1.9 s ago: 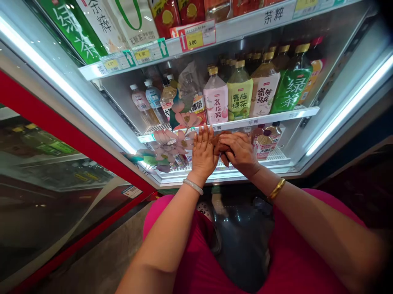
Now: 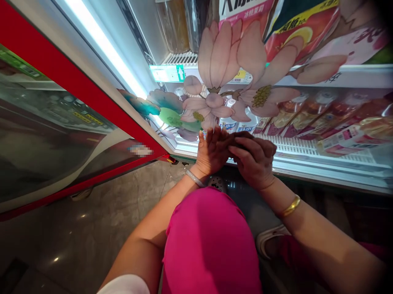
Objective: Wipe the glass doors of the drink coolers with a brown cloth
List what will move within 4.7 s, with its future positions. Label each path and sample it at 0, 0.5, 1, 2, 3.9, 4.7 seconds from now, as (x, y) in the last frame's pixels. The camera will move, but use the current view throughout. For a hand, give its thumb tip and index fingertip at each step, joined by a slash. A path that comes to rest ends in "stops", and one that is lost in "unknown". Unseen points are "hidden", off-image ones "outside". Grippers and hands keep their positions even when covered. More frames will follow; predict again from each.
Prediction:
brown cloth: (241, 144) (249, 152) (264, 160) (283, 164) (330, 178) hidden
left hand: (226, 150)/(230, 134) (228, 155)/(236, 142) (234, 160)/(243, 147) (249, 165)/(265, 158) (307, 185)/(337, 181) (364, 181)/outside
right hand: (239, 151)/(232, 147) (245, 155)/(240, 153) (263, 162)/(259, 160) (280, 167)/(276, 163) (335, 168)/(318, 167) (387, 182)/(381, 171)

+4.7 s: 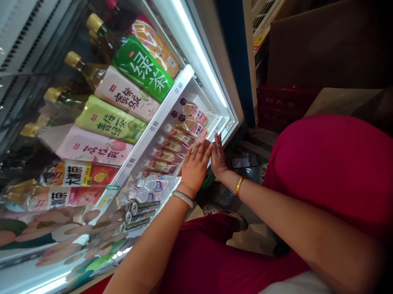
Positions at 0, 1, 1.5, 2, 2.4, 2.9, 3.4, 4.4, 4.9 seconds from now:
brown cloth: hidden hidden (208, 132) (204, 137) (209, 145) (216, 155) (209, 167) (208, 174) (200, 184)
left hand: (205, 160)/(212, 145) (228, 135)/(234, 124) (235, 125)/(241, 117) (232, 129)/(238, 119) (231, 140)/(237, 129) (210, 175)/(214, 159) (200, 185)/(199, 170) (196, 195)/(194, 178) (190, 204)/(188, 188)

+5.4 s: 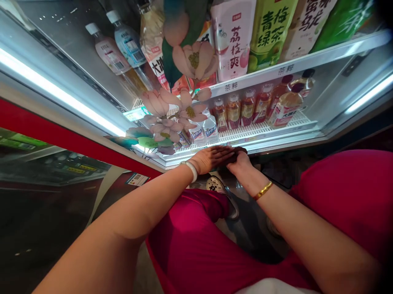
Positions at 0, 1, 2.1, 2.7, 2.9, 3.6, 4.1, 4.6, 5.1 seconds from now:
brown cloth: (233, 155) (208, 159) (189, 161) (179, 163) (175, 164) (157, 166) (129, 148) (143, 148) (138, 126)
left hand: (220, 163)/(233, 156) (194, 170)/(201, 159) (188, 172)/(176, 161) (180, 170)/(165, 163) (172, 173)/(158, 167) (169, 173)/(148, 170) (153, 160)/(132, 155) (157, 156)/(132, 147) (155, 138)/(127, 123)
right hand: (231, 141)/(228, 142) (198, 159)/(199, 159) (186, 168)/(183, 166) (178, 176)/(177, 174) unknown

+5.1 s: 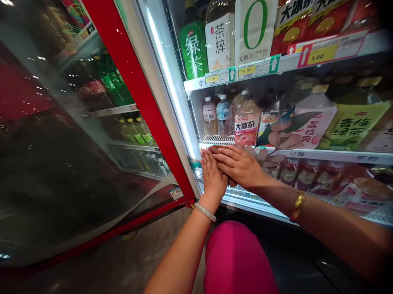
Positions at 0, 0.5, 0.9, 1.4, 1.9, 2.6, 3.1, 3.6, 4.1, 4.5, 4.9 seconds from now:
brown cloth: (220, 158) (245, 154) (278, 145) (314, 144) (349, 142) outside outside (372, 155) (366, 139) outside outside
left hand: (219, 168)/(207, 152) (237, 163)/(223, 144) (259, 151)/(246, 127) (289, 154)/(282, 126) (320, 154)/(324, 125) (319, 154)/(329, 119) (322, 153)/(339, 118) (324, 151)/(340, 117) (324, 153)/(333, 120) (347, 157)/(367, 121) (355, 153)/(375, 115)
right hand: (218, 171)/(210, 166) (245, 165)/(237, 160) (279, 156)/(268, 152) (328, 156)/(317, 152) (353, 160)/(348, 152) outside outside (348, 167)/(347, 157) (347, 154)/(348, 144) outside outside

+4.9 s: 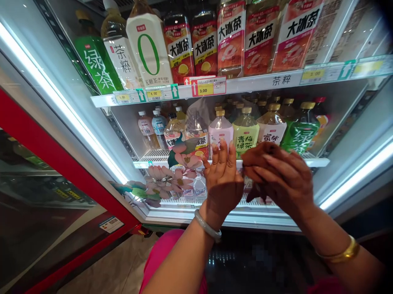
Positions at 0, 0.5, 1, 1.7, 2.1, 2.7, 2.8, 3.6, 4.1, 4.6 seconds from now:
brown cloth: (260, 165) (265, 164) (268, 158) (279, 166) (271, 164) (287, 164) (317, 155) (330, 147) outside outside
left hand: (234, 171)/(232, 145) (246, 171)/(246, 144) (248, 169)/(248, 140) (256, 168)/(250, 140) (257, 167)/(250, 140) (261, 163)/(260, 138) (264, 162)/(262, 136) (306, 160)/(321, 127) (359, 117)/outside (391, 103)/outside
right hand: (258, 173)/(255, 168) (259, 175)/(256, 170) (260, 171)/(259, 165) (274, 172)/(276, 167) (266, 175)/(262, 170) (278, 172)/(278, 168) (299, 163)/(304, 158) (324, 166)/(323, 148) (384, 128)/outside outside

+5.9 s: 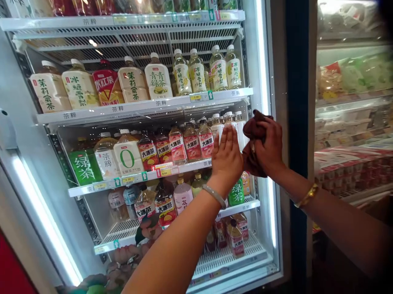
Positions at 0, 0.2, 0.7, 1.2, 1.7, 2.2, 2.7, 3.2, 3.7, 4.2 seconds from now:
brown cloth: (256, 142) (238, 154) (222, 157) (214, 162) (207, 165) (192, 166) (186, 170) (176, 171) (159, 175) (138, 184)
left hand: (237, 150)/(234, 130) (231, 156)/(226, 136) (214, 159)/(210, 136) (204, 164)/(201, 142) (193, 165)/(190, 142) (181, 167)/(178, 144) (175, 169)/(172, 146) (164, 170)/(161, 146) (148, 175)/(144, 152) (134, 183)/(129, 160)
right hand: (256, 142)/(254, 127) (238, 158)/(232, 147) (225, 164)/(217, 154) (218, 167)/(211, 162) (212, 170)/(202, 166) (200, 173)/(189, 171) (194, 174)/(185, 171) (182, 175)/(173, 171) (169, 182)/(158, 181) (147, 189)/(137, 185)

